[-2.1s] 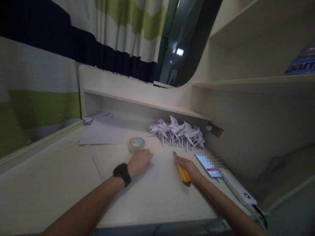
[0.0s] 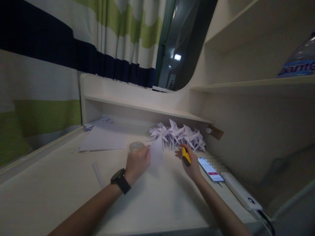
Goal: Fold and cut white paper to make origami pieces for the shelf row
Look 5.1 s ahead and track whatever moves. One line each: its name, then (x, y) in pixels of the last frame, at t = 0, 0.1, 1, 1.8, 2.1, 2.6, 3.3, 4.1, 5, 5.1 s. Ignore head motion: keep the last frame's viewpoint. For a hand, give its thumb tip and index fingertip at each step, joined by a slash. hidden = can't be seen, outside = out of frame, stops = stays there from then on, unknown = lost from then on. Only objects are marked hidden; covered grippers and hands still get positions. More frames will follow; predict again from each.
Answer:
yellow utility knife: (186, 155) (186, 153) (203, 155) (190, 151) (191, 157) (174, 165) (173, 166) (175, 167) (171, 161) (171, 160)
creased white paper square: (156, 154) (157, 154) (159, 157) (151, 151) (149, 151) (149, 146) (149, 146) (147, 147) (149, 148) (150, 149)
left hand: (148, 150)/(150, 151) (150, 154)/(153, 150) (157, 157)/(157, 148) (147, 147)/(146, 146) (146, 146)/(145, 145) (145, 144)/(144, 144) (144, 144)/(144, 145) (145, 145)/(146, 152) (147, 148)/(146, 153) (147, 149)/(147, 154)
right hand: (179, 154)/(178, 145) (174, 151)/(174, 146) (170, 152)/(175, 153) (182, 153)/(179, 144) (171, 152)/(170, 147) (158, 167)/(156, 151) (158, 169)/(154, 153) (158, 169)/(154, 153) (162, 168)/(154, 156) (162, 168)/(154, 156)

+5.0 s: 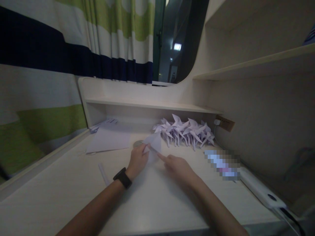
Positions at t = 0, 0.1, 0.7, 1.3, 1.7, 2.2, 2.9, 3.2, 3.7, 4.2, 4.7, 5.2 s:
yellow utility knife: (165, 162) (165, 162) (169, 169) (176, 182) (199, 182) (196, 168) (201, 172) stops
creased white paper square: (153, 146) (153, 147) (152, 144) (158, 148) (158, 157) (158, 166) (158, 168) stops
left hand: (149, 146)/(150, 151) (150, 147)/(150, 152) (149, 145)/(152, 149) (151, 146)/(151, 153) (152, 148)/(154, 150) (150, 157)/(151, 148) (96, 151)/(98, 154) (90, 155)/(92, 158) (89, 155)/(88, 158) (96, 148)/(97, 146) (165, 161)/(162, 159) (163, 161)/(160, 165)
right hand: (167, 166)/(158, 154) (167, 166)/(158, 153) (160, 164)/(157, 148) (168, 169)/(165, 155) (188, 171)/(183, 164) (194, 162)/(193, 161) (185, 156)/(184, 153) (174, 151)/(173, 150) (173, 157)/(171, 157) (173, 155)/(171, 155) (165, 163)/(161, 157) (164, 165)/(160, 164)

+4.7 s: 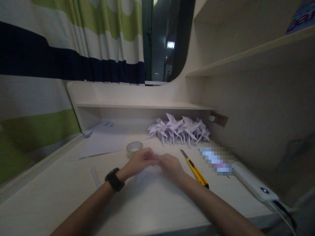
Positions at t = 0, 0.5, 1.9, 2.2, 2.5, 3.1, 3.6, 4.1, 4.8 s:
left hand: (158, 161)/(154, 160) (155, 162)/(154, 166) (155, 160)/(150, 168) (153, 158)/(150, 167) (154, 159)/(152, 170) (150, 156)/(149, 164) (151, 156)/(149, 168) stops
right hand: (158, 163)/(154, 157) (158, 165)/(153, 164) (155, 164)/(153, 164) (157, 159)/(158, 160) (155, 161)/(155, 162) (151, 158)/(153, 159) (152, 160)/(154, 161) stops

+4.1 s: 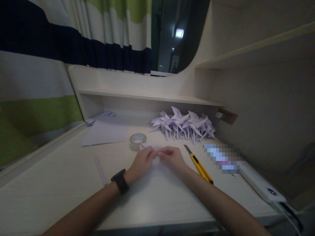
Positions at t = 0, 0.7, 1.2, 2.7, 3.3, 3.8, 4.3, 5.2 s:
left hand: (156, 151)/(155, 158) (156, 151)/(154, 158) (156, 150)/(154, 158) (156, 153)/(154, 159) (162, 171)/(164, 170) (162, 170)/(160, 169) (162, 167)/(162, 165) (157, 153)/(155, 161)
right hand: (157, 153)/(159, 154) (157, 154)/(159, 155) (158, 154)/(159, 155) (159, 154)/(160, 154) (168, 144)/(170, 146) (167, 151)/(167, 150) (164, 153)/(164, 153) (164, 153)/(160, 153)

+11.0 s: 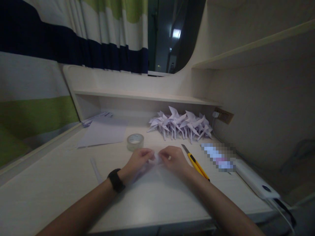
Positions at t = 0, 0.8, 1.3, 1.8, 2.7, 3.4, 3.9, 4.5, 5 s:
creased white paper square: (155, 167) (155, 167) (156, 166) (156, 167) (156, 168) (154, 168) (157, 179) (162, 192) (167, 184)
left hand: (155, 153)/(154, 159) (154, 155)/(155, 160) (155, 156)/(157, 157) (154, 157)/(154, 157) (159, 158)/(158, 158) (149, 150)/(148, 153) (152, 152)/(152, 155) (159, 157)/(158, 161) (159, 167)/(160, 162)
right hand: (163, 156)/(159, 157) (162, 157)/(158, 159) (156, 162)/(155, 152) (156, 162)/(154, 154) (157, 157)/(160, 155) (163, 154)/(163, 151) (173, 160)/(171, 154) (187, 173)/(183, 166) (183, 162)/(181, 155)

